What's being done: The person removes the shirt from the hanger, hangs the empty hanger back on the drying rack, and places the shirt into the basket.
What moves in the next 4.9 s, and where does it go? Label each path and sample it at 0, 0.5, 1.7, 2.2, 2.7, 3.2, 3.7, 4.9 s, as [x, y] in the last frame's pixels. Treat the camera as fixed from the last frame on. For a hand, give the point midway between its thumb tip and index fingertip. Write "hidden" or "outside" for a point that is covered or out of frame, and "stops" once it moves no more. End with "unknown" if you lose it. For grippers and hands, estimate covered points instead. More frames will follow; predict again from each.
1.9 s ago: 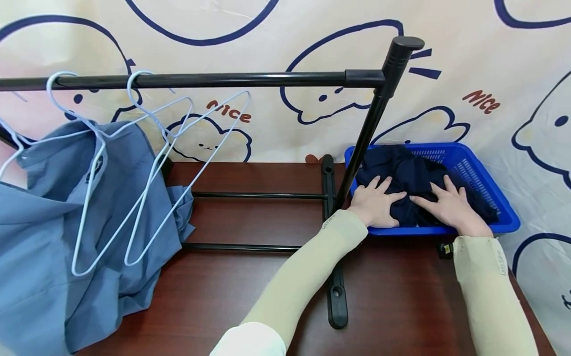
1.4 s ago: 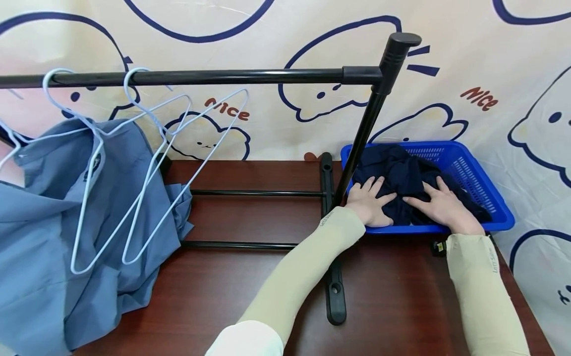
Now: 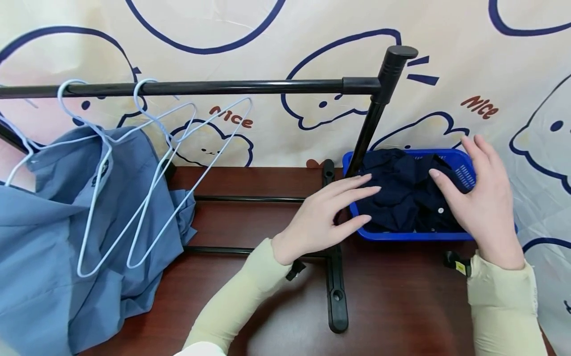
left hand: [366, 205] [309, 198] [241, 195] [217, 198] [177, 202] [144, 209] [113, 219] [54, 222]
right hand: [443, 156] [424, 146] [289, 80] [281, 82] stops

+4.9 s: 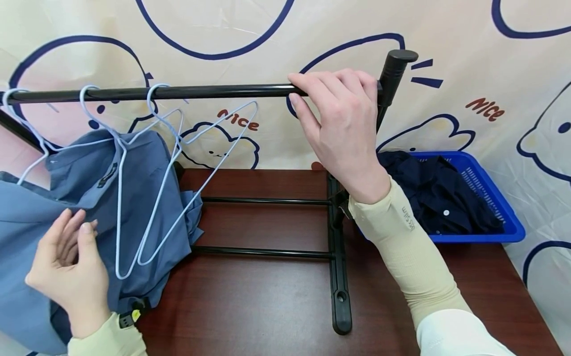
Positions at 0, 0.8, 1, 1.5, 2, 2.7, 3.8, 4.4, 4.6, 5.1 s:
grey-blue collared shirt: [100, 229] [95, 228] [101, 220] [116, 211] [111, 203] [114, 206] [176, 230] [210, 231] [218, 233] [230, 236]
light blue wire hanger: [46, 180] [51, 179] [56, 179] [78, 177] [69, 169] [69, 181] [158, 206] [201, 205] [210, 205] [227, 207]
left hand: [71, 219] outside [27, 224] [64, 217] [53, 214] [59, 229] [132, 245] [159, 236] [168, 234] [175, 230]

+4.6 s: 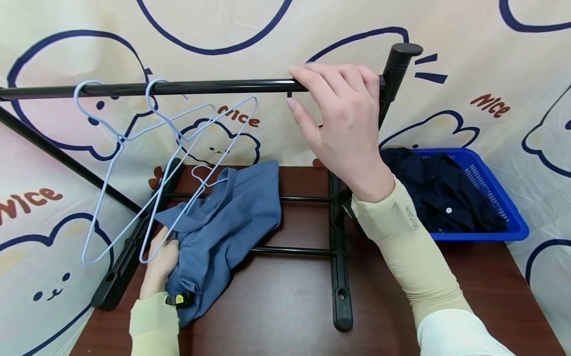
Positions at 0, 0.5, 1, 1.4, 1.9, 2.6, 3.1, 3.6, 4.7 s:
grey-blue collared shirt: [219, 230] [231, 234] [247, 244] [249, 250] [279, 258] [304, 272] [301, 273] [301, 272] [304, 266]
light blue wire hanger: [211, 202] [227, 204] [250, 211] [247, 214] [283, 220] [316, 230] [309, 226] [310, 223] [327, 238]
left hand: [168, 231] [176, 227] [193, 226] [191, 230] [220, 233] [254, 233] [259, 225] [258, 218] [297, 238]
right hand: [286, 81] [307, 149] [306, 201] [311, 214] [337, 220] [371, 240] [365, 232] [364, 229] [343, 240]

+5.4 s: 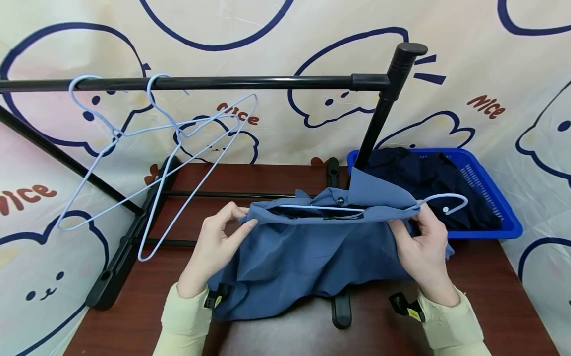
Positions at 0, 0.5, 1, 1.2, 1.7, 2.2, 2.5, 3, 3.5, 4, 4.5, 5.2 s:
grey-blue collared shirt: [319, 251] [340, 243] [342, 242] [339, 235] [337, 245] [322, 256] [316, 260] [318, 263] [317, 269] [317, 269] [311, 269] [305, 265]
light blue wire hanger: [375, 218] [398, 203] [394, 202] [393, 201] [369, 209] [340, 221] [332, 220] [310, 218] [305, 220] [301, 221] [286, 223] [256, 225]
left hand: [244, 224] [275, 225] [291, 252] [279, 230] [290, 227] [266, 206] [241, 187] [285, 210] [302, 219] [303, 223] [286, 216] [252, 202]
right hand: [384, 209] [419, 199] unknown

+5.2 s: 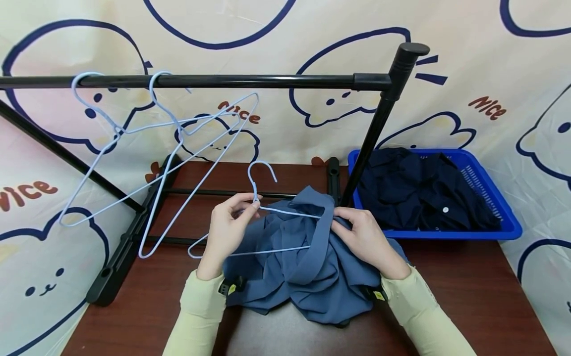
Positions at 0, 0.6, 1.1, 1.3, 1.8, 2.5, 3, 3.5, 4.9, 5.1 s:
light blue wire hanger: [257, 223] [240, 226] [211, 222] [200, 216] [175, 214] [157, 213] [159, 222] [143, 226] [121, 220] [113, 213]
left hand: [253, 201] [225, 204] [195, 204] [182, 203] [154, 204] [128, 206] [130, 216] [115, 221] [88, 215] [78, 206]
right hand: [321, 219] [328, 218] [321, 228] [313, 241] [310, 241] [320, 143] [311, 94] [306, 81] [301, 79] [301, 77]

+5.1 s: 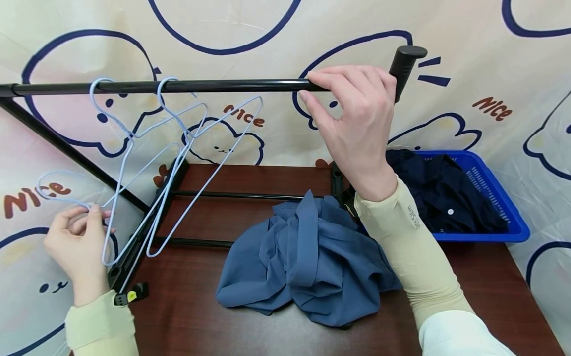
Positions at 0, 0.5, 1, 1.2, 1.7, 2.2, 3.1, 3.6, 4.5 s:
light blue wire hanger: [122, 213] [101, 194] [81, 172] [77, 159] [90, 141] [98, 155] [94, 162] stops
left hand: [89, 206] [62, 184] [37, 155] [33, 135] [55, 115] [70, 129] [15, 109] [47, 100] [214, 175]

